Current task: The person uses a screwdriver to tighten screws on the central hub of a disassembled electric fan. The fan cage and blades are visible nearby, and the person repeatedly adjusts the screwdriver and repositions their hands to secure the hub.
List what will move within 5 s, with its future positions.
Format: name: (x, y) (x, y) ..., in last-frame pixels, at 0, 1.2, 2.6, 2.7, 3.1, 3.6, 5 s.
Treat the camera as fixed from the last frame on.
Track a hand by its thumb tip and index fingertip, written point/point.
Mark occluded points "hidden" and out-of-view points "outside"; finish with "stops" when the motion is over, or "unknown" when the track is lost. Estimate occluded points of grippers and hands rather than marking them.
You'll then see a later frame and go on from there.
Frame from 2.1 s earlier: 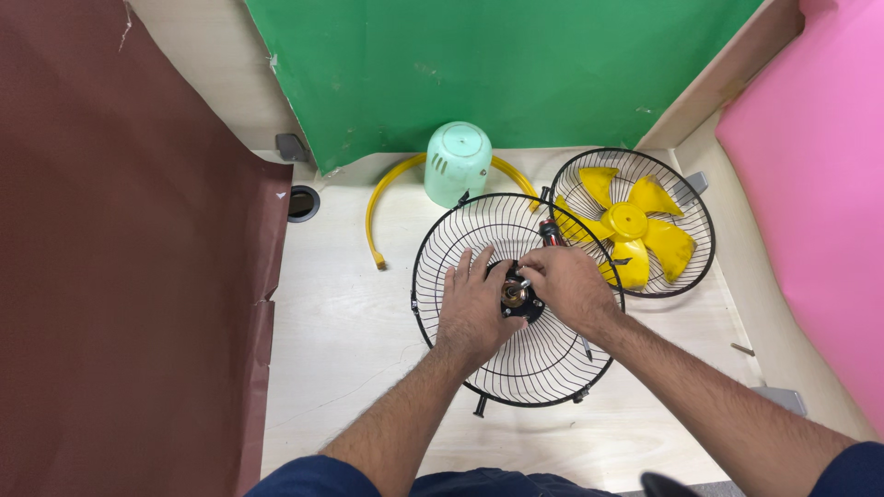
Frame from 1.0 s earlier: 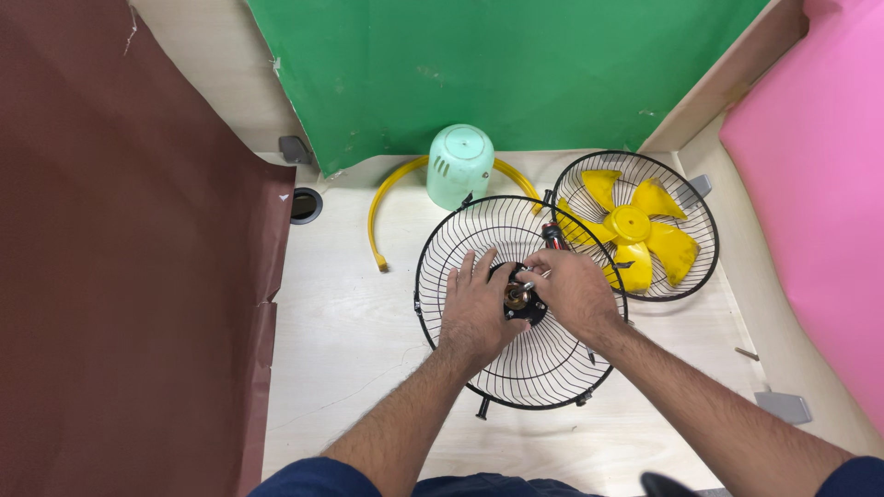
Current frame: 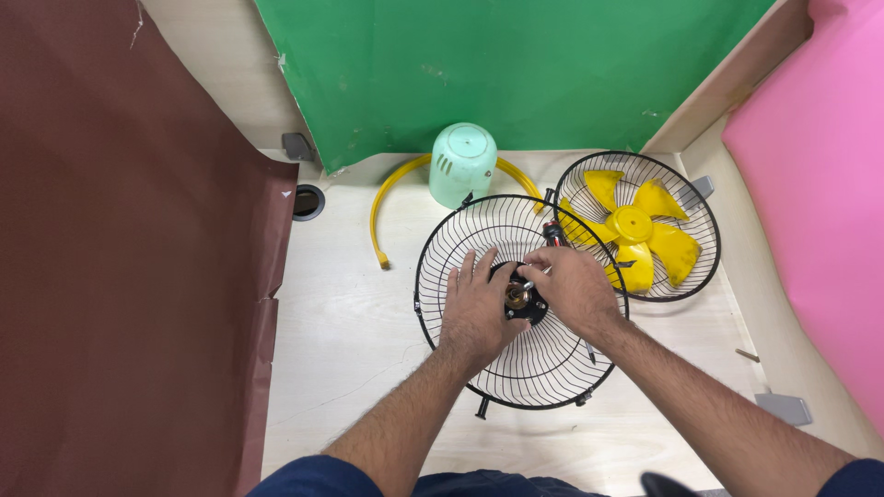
left hand: (525, 332)/(507, 265) (523, 317)/(511, 299) (514, 329)/(510, 314) stops

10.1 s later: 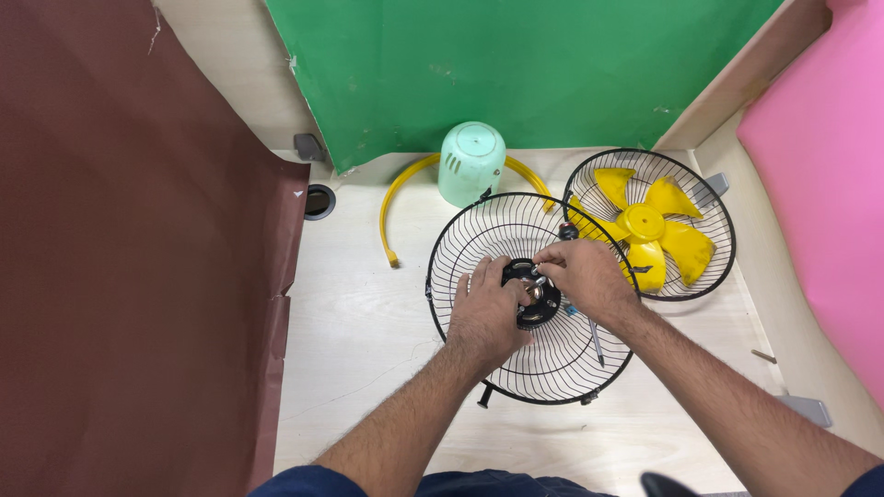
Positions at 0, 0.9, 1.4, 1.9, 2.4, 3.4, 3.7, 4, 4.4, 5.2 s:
right hand: (539, 271)/(540, 264) (540, 268)/(544, 269) (539, 271)/(547, 273) (542, 271)/(549, 275) (539, 267)/(554, 281) (542, 271)/(553, 280) (546, 271)/(545, 269) (543, 269)/(556, 276) (541, 268)/(544, 269) (545, 271)/(552, 275)

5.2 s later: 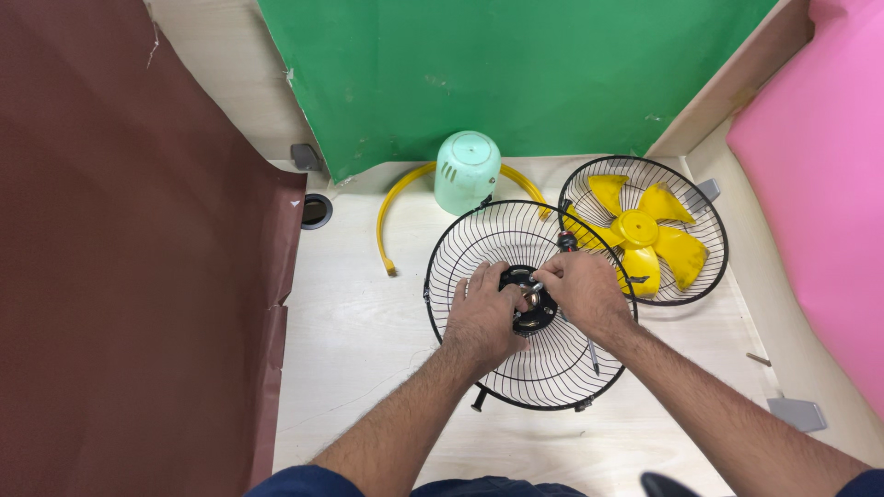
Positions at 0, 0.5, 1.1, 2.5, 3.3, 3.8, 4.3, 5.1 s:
left hand: (524, 352)/(518, 309) (521, 349)/(521, 278) (516, 348)/(519, 270) (526, 355)/(524, 274) stops

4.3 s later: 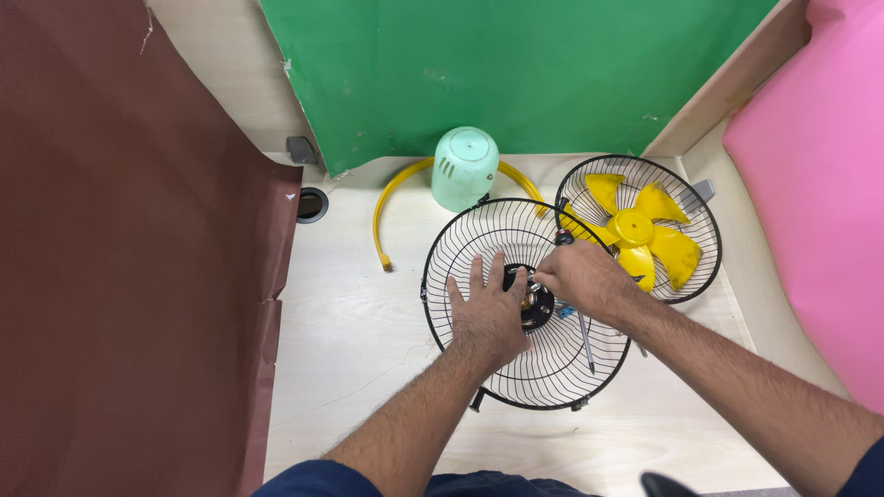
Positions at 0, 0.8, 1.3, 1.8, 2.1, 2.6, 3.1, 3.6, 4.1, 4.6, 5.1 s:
red and black screwdriver: (581, 319) (581, 319) (581, 319) (581, 319) (581, 319) (581, 319) (584, 319) (578, 345) (545, 355) stops
left hand: (523, 353)/(520, 272) (524, 351)/(520, 272) (523, 347)/(522, 268) (526, 344)/(520, 265) (520, 349)/(523, 269) (522, 349)/(521, 266) (515, 354)/(527, 271) (499, 327)/(515, 263) (502, 292)/(499, 278) (516, 301)/(498, 280) (527, 342)/(531, 270)
right hand: (537, 279)/(547, 286) (536, 275)/(550, 288) (535, 280)/(553, 286) (534, 275)/(545, 280) (536, 274)/(546, 275) (537, 276)/(545, 279) (538, 287)/(547, 281) (551, 300)/(558, 293) (553, 311)/(566, 308) (550, 317)/(561, 314) (549, 311)/(554, 313)

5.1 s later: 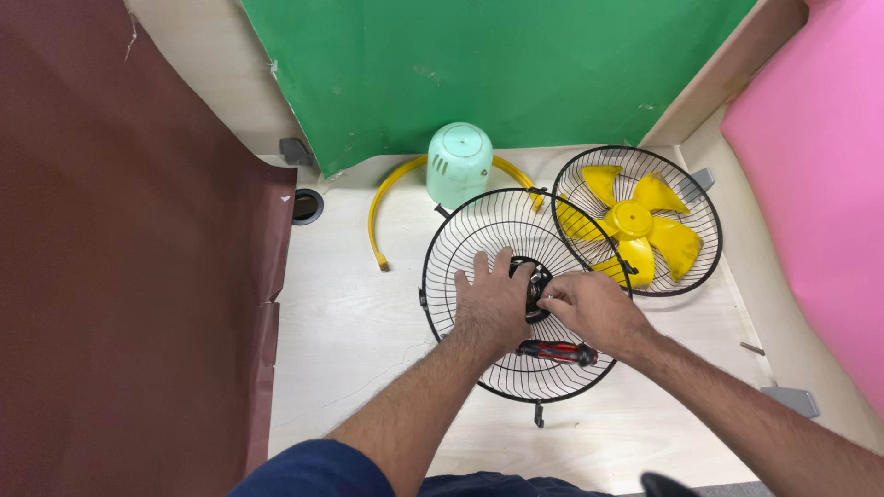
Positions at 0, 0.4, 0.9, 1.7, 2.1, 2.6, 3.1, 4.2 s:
small silver screw: (541, 304) (541, 303) (540, 302) (540, 299) (541, 299) (542, 298) (543, 298) (547, 284)
left hand: (523, 337)/(526, 264) (531, 339)/(522, 272) (526, 340)/(525, 269) (526, 341)/(524, 272) (526, 341)/(522, 272) (529, 338)/(522, 271) (529, 338)/(522, 270) (523, 321)/(506, 267)
right hand: (544, 305)/(550, 307) (545, 300)/(556, 302) (544, 306)/(552, 306) (547, 306)/(546, 298) (546, 307)/(560, 315) (547, 311)/(554, 297) (548, 308)/(552, 300) (568, 268)/(549, 271)

